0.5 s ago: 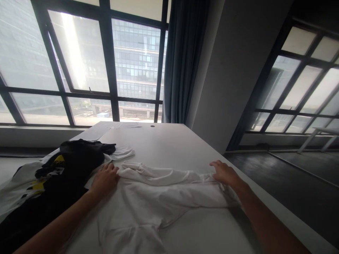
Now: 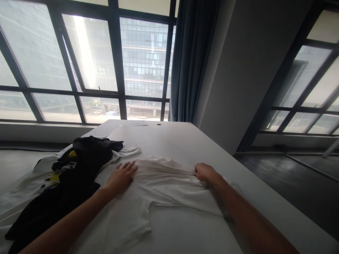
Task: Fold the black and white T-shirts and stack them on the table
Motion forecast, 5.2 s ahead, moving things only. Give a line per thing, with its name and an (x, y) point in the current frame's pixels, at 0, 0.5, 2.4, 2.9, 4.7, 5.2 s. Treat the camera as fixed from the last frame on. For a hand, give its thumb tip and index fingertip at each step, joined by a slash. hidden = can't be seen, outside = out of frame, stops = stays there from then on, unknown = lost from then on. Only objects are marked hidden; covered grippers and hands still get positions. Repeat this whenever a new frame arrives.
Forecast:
white T-shirt: (162, 192) (180, 191) (174, 183) (170, 178) (164, 173) (165, 178)
left hand: (131, 182)/(140, 171) (133, 175)/(135, 168) (116, 166)/(114, 167) (116, 163)/(113, 158) (121, 142)/(122, 142) (134, 181)/(135, 178)
right hand: (194, 181)/(194, 180) (190, 173)/(193, 169) (201, 148)/(201, 147) (194, 174)/(194, 166) (196, 139)/(198, 140) (188, 185)/(188, 172)

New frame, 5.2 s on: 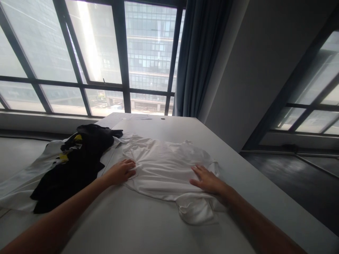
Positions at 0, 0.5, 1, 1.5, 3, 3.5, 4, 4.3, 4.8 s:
white T-shirt: (167, 171) (166, 177) (158, 193) (163, 189) (164, 185) (163, 192) (161, 175) (162, 173) (164, 173)
left hand: (136, 172)/(137, 169) (130, 180)/(129, 179) (106, 172)/(105, 179) (123, 179)/(123, 169) (88, 223)/(104, 205) (89, 222)/(95, 218) (113, 157)/(111, 155) (117, 170)/(114, 163) (114, 167)/(114, 161)
right hand: (191, 179)/(191, 167) (197, 187)/(195, 180) (211, 197)/(208, 196) (200, 175)/(200, 167) (241, 229)/(227, 215) (262, 217)/(261, 223) (207, 144)/(209, 143) (204, 163)/(205, 159) (210, 167)/(213, 163)

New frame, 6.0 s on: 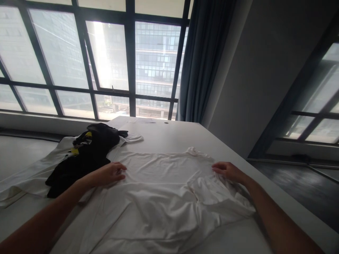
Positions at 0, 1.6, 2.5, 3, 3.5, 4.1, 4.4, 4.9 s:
white T-shirt: (167, 190) (163, 168) (166, 168) (166, 174) (166, 176) (164, 167) (165, 169) (167, 176)
left hand: (124, 176)/(125, 171) (138, 155)/(136, 145) (117, 192)/(122, 184) (107, 190)/(108, 188) unknown
right hand: (213, 170)/(212, 169) (189, 151)/(193, 146) (214, 167)/(214, 171) (229, 195)/(234, 195) (245, 197)/(242, 191) (215, 173)/(219, 172) (220, 184)/(223, 182) (218, 179)/(228, 185)

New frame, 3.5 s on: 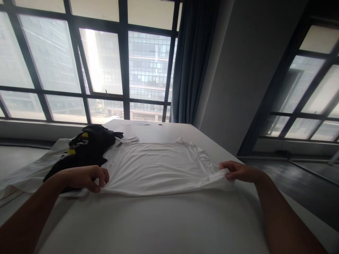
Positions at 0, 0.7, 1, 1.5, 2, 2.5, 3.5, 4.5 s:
white T-shirt: (162, 169) (160, 162) (161, 163) (162, 169) (161, 172) (163, 170) (162, 170) (163, 177)
right hand: (227, 177)/(226, 174) (205, 165)/(209, 165) (209, 174)/(212, 172) (207, 169)/(217, 174) (207, 173)/(206, 168) (210, 154)/(209, 152) (216, 171)/(214, 167) (207, 172)/(206, 167)

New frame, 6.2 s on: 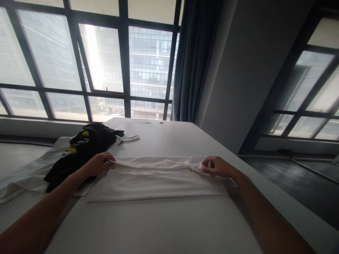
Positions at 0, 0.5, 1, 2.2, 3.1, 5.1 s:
left hand: (116, 163)/(114, 163) (118, 167)/(118, 165) (117, 171)/(119, 164) (119, 165)/(119, 162) (113, 173)/(110, 167) unknown
right hand: (202, 167)/(203, 166) (211, 159)/(209, 159) (212, 174)/(210, 171) (207, 163)/(210, 166) (207, 169)/(212, 169) (234, 189)/(236, 189)

